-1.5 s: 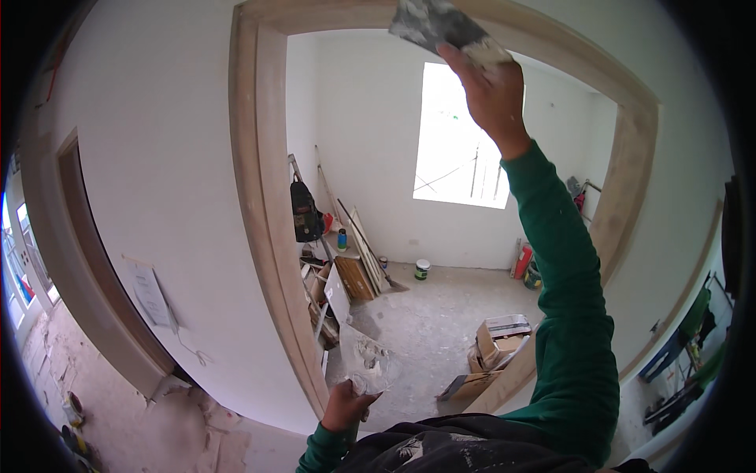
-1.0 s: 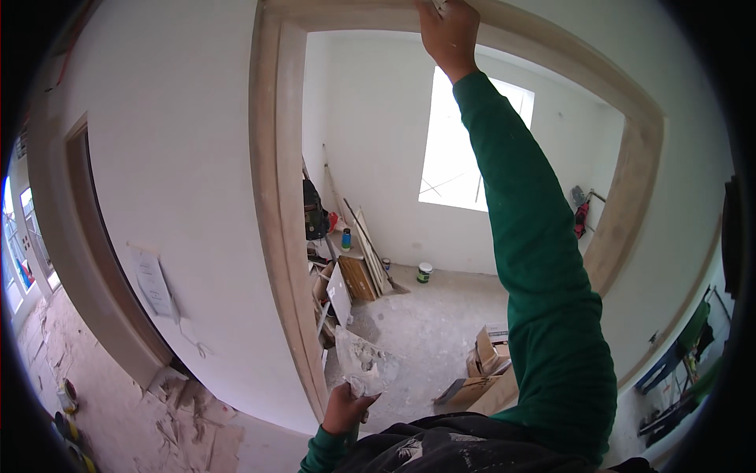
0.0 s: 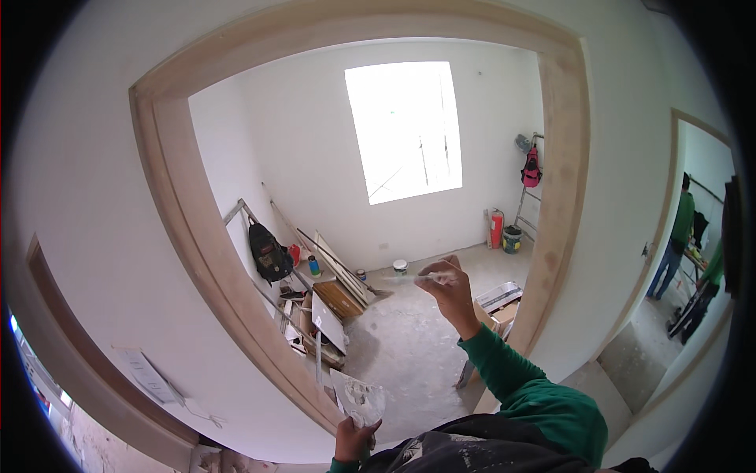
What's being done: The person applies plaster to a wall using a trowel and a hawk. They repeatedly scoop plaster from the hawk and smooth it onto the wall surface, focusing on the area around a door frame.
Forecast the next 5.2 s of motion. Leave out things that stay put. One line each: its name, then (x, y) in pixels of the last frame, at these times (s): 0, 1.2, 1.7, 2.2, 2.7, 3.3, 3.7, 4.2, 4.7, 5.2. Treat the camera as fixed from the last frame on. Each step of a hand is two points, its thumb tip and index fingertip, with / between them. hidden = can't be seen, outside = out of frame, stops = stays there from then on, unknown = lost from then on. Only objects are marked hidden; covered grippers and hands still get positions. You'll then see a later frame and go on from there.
rectangular plaster scraper with wooden grip: (416, 278) (329, 302) (459, 399) (476, 399) (480, 399) (508, 354) (557, 283) (525, 214) (489, 68) hidden
wide fan-shaped putty knife: (358, 400) (371, 395) (397, 380) (436, 363) (439, 367) (428, 316) (424, 303) (425, 285) (383, 307) (387, 356)
left hand: (381, 420)/(374, 419) (388, 421)/(384, 419) (408, 404)/(397, 415) (438, 391)/(433, 389) (443, 395)/(438, 392) (442, 351)/(431, 358) (437, 339)/(429, 340) (419, 326)/(404, 310) (384, 341)/(365, 334) (396, 382)/(384, 378)
right hand: (419, 280)/(422, 274) (377, 285)/(336, 291) (461, 397)/(457, 396) (477, 396)/(473, 396) (486, 397)/(480, 394) (519, 357)/(515, 349) (552, 301)/(558, 279) (529, 224)/(534, 207) (500, 77)/(496, 51) outside

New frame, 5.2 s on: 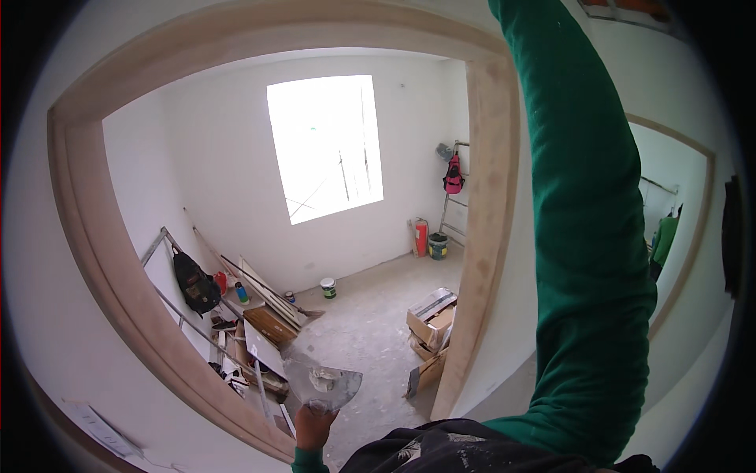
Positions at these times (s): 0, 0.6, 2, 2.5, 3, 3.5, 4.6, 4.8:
rectangular plaster scraper with wooden grip: hidden hidden hidden hidden hidden hidden (352, 265) (365, 322)
wide fan-shaped putty knife: (321, 385) (319, 393) (321, 393) (324, 397) (326, 396) (328, 401) (342, 397) (337, 402)
left hand: (337, 411)/(324, 407) (333, 414)/(322, 414) (336, 416)/(325, 415) (338, 417)/(327, 418) (339, 416)/(328, 418) (342, 423)/(330, 423) (355, 421)/(348, 421) (350, 421)/(343, 413)
right hand: outside outside outside outside outside outside (381, 209)/(379, 194) (369, 311)/(366, 285)

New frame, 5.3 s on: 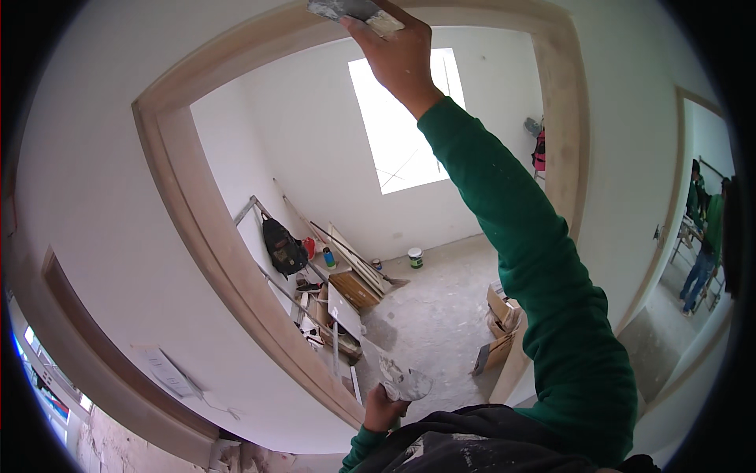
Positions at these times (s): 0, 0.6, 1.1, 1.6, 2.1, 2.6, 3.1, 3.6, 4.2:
rectangular plaster scraper with wooden grip: (352, 11) (395, 3) (487, 12) (448, 288) (435, 110) (322, 18) (416, 12) (512, 15) hidden
wide fan-shaped putty knife: (402, 381) (393, 378) (396, 375) (424, 377) (396, 369) (399, 380) (401, 380) (405, 383) (418, 379)
left hand: (410, 394)/(405, 390) (409, 397)/(403, 391) (412, 396)/(405, 390) (429, 397)/(425, 391) (408, 392)/(405, 387) (414, 401)/(408, 394) (413, 401)/(408, 395) (411, 400)/(407, 396) (427, 399)/(421, 392)
right hand: (350, 23)/(356, 3) outside outside (451, 279)/(437, 281) (425, 135)/(429, 125) (313, 15)/outside outside (502, 6)/(500, 2) outside

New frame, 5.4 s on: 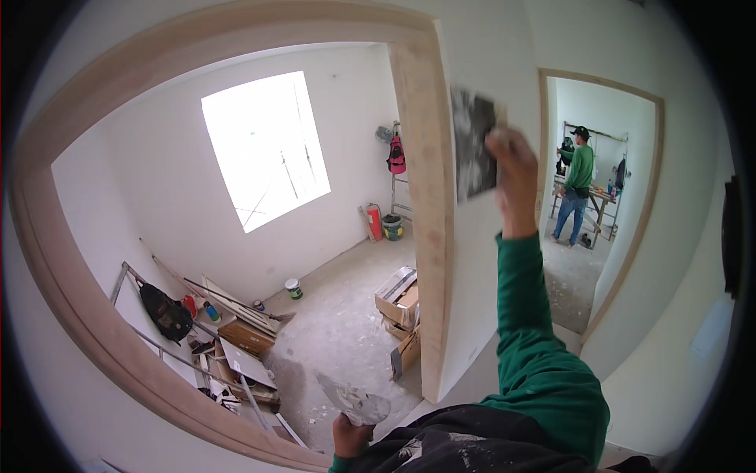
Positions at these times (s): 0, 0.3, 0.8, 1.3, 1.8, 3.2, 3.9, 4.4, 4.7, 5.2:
rectangular plaster scraper with wooden grip: (477, 142) (447, 340) (442, 385) (427, 412) (413, 399) (477, 435) (495, 472) (523, 451) (543, 438) (563, 427)
wide fan-shaped putty knife: (354, 402) (359, 399) (365, 417) (366, 433) (352, 420) (422, 467) outside outside outside outside
left hand: (375, 416)/(367, 412) (374, 417)/(367, 414) (372, 437)/(372, 428) (376, 449)/(371, 446) (368, 438)/(363, 435) outside/(419, 466) outside outside outside outside
right hand: (488, 140)/(492, 129) (472, 339)/(452, 330) (440, 389)/(442, 389) (428, 414)/(432, 416) (418, 395)/(415, 391) (488, 436)/(476, 434) outside/(502, 470) (528, 453)/(527, 451) (546, 439)/(545, 438) (565, 432)/(565, 433)

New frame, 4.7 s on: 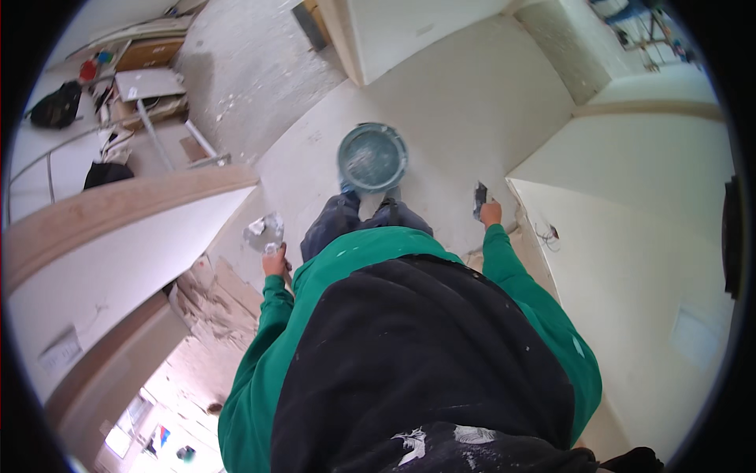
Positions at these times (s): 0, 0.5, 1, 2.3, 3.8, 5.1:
rectangular plaster scraper with wooden grip: (481, 199) (510, 202) (500, 148) hidden hidden hidden
wide fan-shaped putty knife: (266, 234) (307, 218) (315, 169) hidden outside outside
left hand: (284, 243)/(284, 252) (324, 228)/(321, 233) (331, 181)/(326, 189) outside outside outside
right hand: (485, 204)/(483, 200) (511, 212)/(509, 214) (506, 149)/(501, 145) unknown

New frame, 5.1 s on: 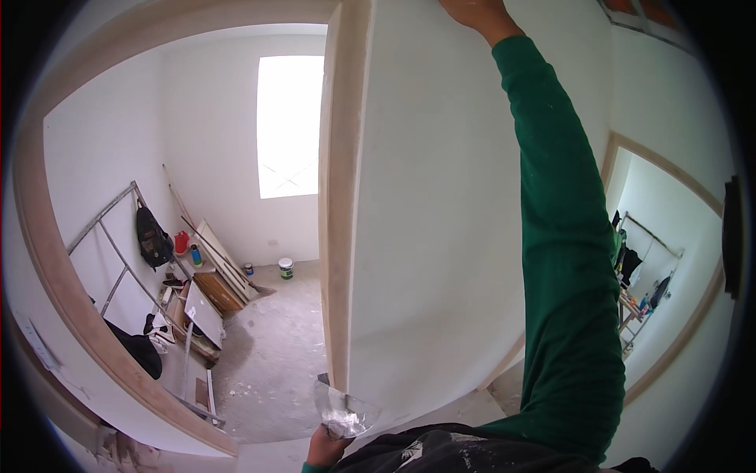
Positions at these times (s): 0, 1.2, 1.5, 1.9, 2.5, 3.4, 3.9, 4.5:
rectangular plaster scraper with wooden grip: hidden (423, 9) (391, 14) (345, 25) (306, 0) outside outside (288, 0)
wide fan-shaped putty knife: (344, 412) (351, 403) (352, 408) (343, 410) (297, 433) (297, 438) stops
left hand: (355, 435)/(335, 421) (362, 426)/(347, 411) (362, 431)/(349, 417) (356, 432)/(344, 424) (324, 452)/(300, 444) (326, 455)/(301, 446) stops
right hand: outside (451, 9)/(428, 0) outside (373, 19)/(368, 15) (312, 1)/(314, 1) outside outside/(292, 4) outside

